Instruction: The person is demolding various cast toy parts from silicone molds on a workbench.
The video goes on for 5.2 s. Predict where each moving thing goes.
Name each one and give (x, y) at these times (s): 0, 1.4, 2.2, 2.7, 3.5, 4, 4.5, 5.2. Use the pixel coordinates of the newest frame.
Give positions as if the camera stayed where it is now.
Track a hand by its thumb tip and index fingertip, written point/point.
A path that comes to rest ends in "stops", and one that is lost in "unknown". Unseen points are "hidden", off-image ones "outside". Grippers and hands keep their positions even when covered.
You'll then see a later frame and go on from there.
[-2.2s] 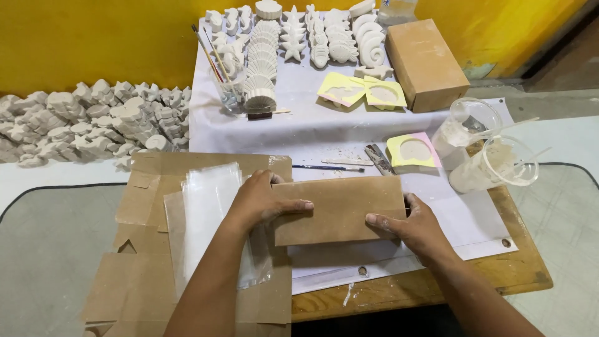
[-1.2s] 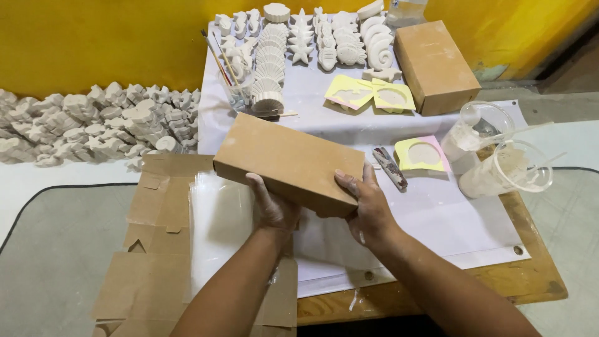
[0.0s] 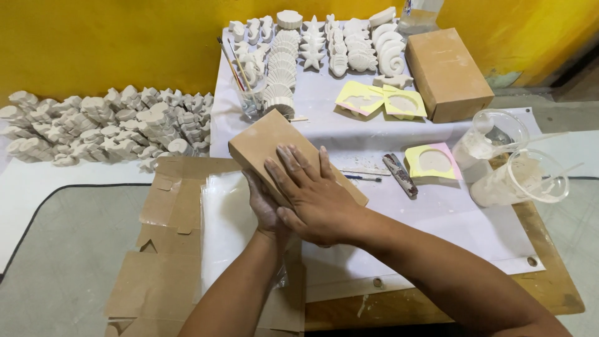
brown cardboard box: (290, 164) (303, 176) (330, 152) (323, 163) (316, 156) (323, 158) (321, 157) (451, 41)
left hand: (256, 158)/(293, 148) (258, 156)/(297, 147) (307, 168)/(315, 138) (308, 159)/(297, 131) (292, 163)/(289, 136) (304, 175)/(299, 148) (315, 165)/(295, 144) (320, 173)/(317, 146)
right hand: (280, 212)/(269, 164) (311, 253)/(280, 221) (353, 165)/(359, 143) (325, 238)/(351, 155) (334, 222)/(359, 177) (337, 195)/(350, 185) (327, 161)/(340, 132) (471, 32)/(481, 27)

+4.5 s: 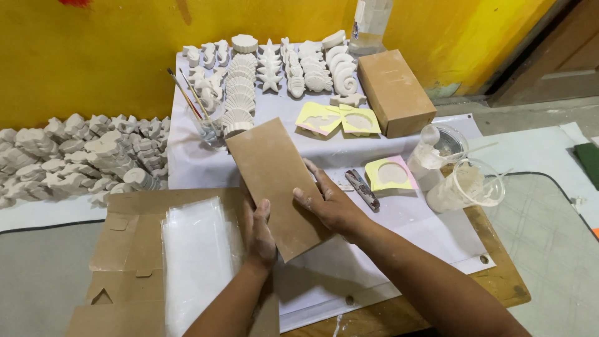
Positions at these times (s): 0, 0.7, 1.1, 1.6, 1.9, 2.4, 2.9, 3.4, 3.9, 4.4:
brown cardboard box: (281, 187) (391, 70) (405, 73) (404, 75) stops
yellow and pink silicone spiral shell mold: (390, 174) (390, 174) (390, 174) (390, 174) (390, 174) (390, 174) (390, 174) (390, 174) (391, 173) (355, 173)
white plaster spiral shell cast: (392, 174) (392, 174) (392, 174) (392, 174) (392, 174) (392, 174) (392, 174) (392, 174) (392, 173) (356, 172)
left hand: (276, 195)/(255, 173) (282, 200)/(279, 171) (284, 198)/(281, 171) (284, 199)/(278, 172) (283, 200)/(277, 172) (276, 196)/(274, 181) (284, 195)/(285, 202) (288, 195)/(291, 203) (290, 196)/(293, 206) (296, 200)/(299, 197)
right hand: (288, 189)/(300, 157) (407, 61)/(417, 55) (414, 61)/(424, 61) (414, 67)/(425, 60) (410, 60)/(430, 42) (376, 81)/(383, 77) (333, 207)/(339, 210) (391, 196)/(390, 202) (399, 179)/(392, 189) (367, 181)/(367, 195)

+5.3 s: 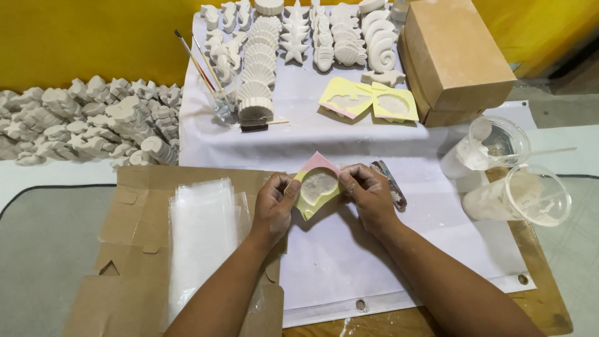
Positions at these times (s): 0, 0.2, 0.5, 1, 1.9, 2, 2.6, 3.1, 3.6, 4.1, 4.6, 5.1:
yellow and pink silicone spiral shell mold: (318, 185) (317, 185) (317, 185) (311, 189) (316, 200) (317, 200) (316, 202) (317, 202) (318, 197) (325, 184) (325, 179) (315, 174)
white plaster spiral shell cast: (318, 185) (317, 186) (317, 185) (311, 190) (318, 199) (319, 199) (317, 200) (318, 201) (320, 202) (327, 192) (314, 194) (303, 186)
left hand: (294, 181)/(296, 190) (295, 177)/(295, 187) (290, 175)/(290, 187) (289, 176)/(286, 187) (298, 177)/(296, 189) (298, 177)/(295, 189) (299, 178)/(296, 193) (301, 181)/(299, 194) (300, 180)/(298, 187) (301, 178)/(312, 179) (308, 193)/(318, 176) (291, 181)/(306, 169)
right hand: (344, 172)/(340, 178) (343, 173)/(339, 183) (343, 175)/(341, 183) (332, 179)/(332, 189) (336, 177)/(333, 185) (338, 177)/(334, 185) (336, 179)/(334, 185) (337, 179)/(335, 187) (337, 178)/(336, 184) (351, 168)/(347, 177) (348, 180)/(343, 185) (326, 196)/(329, 193)

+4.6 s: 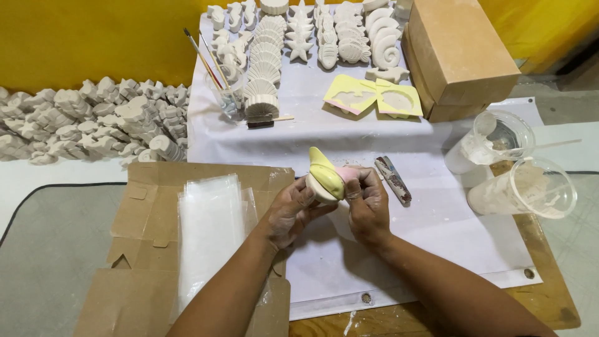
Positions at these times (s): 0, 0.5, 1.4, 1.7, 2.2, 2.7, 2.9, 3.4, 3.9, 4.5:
yellow and pink silicone spiral shell mold: (330, 174) (321, 169) (331, 182) (334, 179) (332, 176) (325, 172) (309, 168) (309, 164) (311, 163) (317, 162)
white plaster spiral shell cast: (320, 189) (309, 181) (319, 184) (318, 183) (314, 182) (307, 175) (290, 171) (287, 174) (289, 175) (292, 174)
left hand: (314, 187)/(324, 172) (298, 176)/(311, 165) (337, 208)/(310, 163) (333, 204)/(311, 166) (327, 202)/(306, 166) (321, 191)/(302, 166) (305, 176)/(289, 164) (306, 173)/(295, 165) (307, 174)/(296, 162) (305, 172)/(298, 161)
right hand: (353, 174)/(348, 180) (331, 191)/(335, 188) (341, 174)/(340, 179) (342, 174)/(339, 174) (332, 182)/(342, 185) (334, 178)/(344, 163) (307, 206)/(330, 177) (319, 190)/(317, 182) (315, 188)/(318, 183) (315, 188)/(321, 189)

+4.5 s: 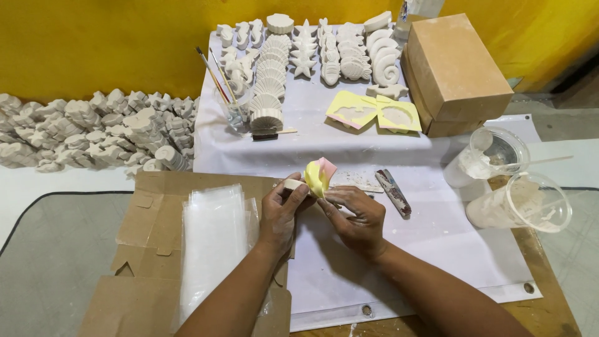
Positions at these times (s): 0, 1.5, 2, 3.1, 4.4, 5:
yellow and pink silicone spiral shell mold: (319, 175) (322, 179) (352, 181) (336, 191) (324, 141) (327, 150)
white plaster spiral shell cast: (295, 186) (308, 193) (302, 192) (289, 185) stops
left hand: (307, 184)/(301, 174) (314, 193)/(311, 178) (283, 187)/(307, 172) (264, 177)/(294, 166) stops
right hand: (318, 200)/(323, 201) (342, 179)/(339, 183) (374, 168)/(367, 173) (348, 180)/(342, 173) (328, 128)/(334, 132) (334, 152)/(334, 144)

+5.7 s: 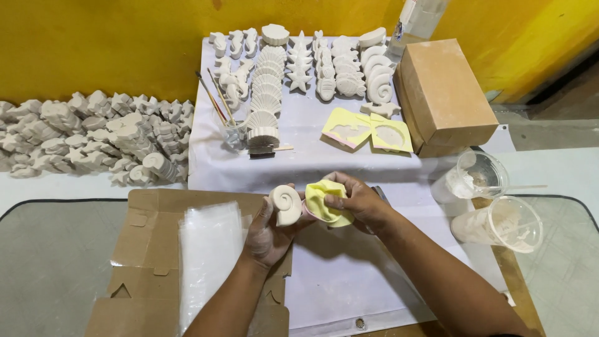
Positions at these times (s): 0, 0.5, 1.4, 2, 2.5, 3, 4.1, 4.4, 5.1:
yellow and pink silicone spiral shell mold: (327, 202) (337, 199) (331, 212) (338, 214) (342, 218) (420, 183) (422, 203) stops
white plaster spiral shell cast: (285, 204) (289, 206) (285, 203) (292, 207) (295, 210) (294, 206) (300, 206) (306, 206) (309, 209)
left hand: (265, 196)/(293, 183) (269, 199)/(296, 186) (265, 197)/(290, 182) (271, 200)/(296, 186) (275, 204)/(300, 190) (274, 201)/(297, 186) (285, 207)/(299, 183) (298, 212)/(301, 190) (305, 214)/(307, 189)
right hand: (320, 199)/(321, 191) (345, 201)/(341, 179) (332, 207)/(332, 205) (334, 211)/(342, 203) (339, 210)/(341, 209) (425, 191)/(432, 179) (309, 231)/(321, 196) (301, 225)/(312, 188) (310, 225)/(312, 192)

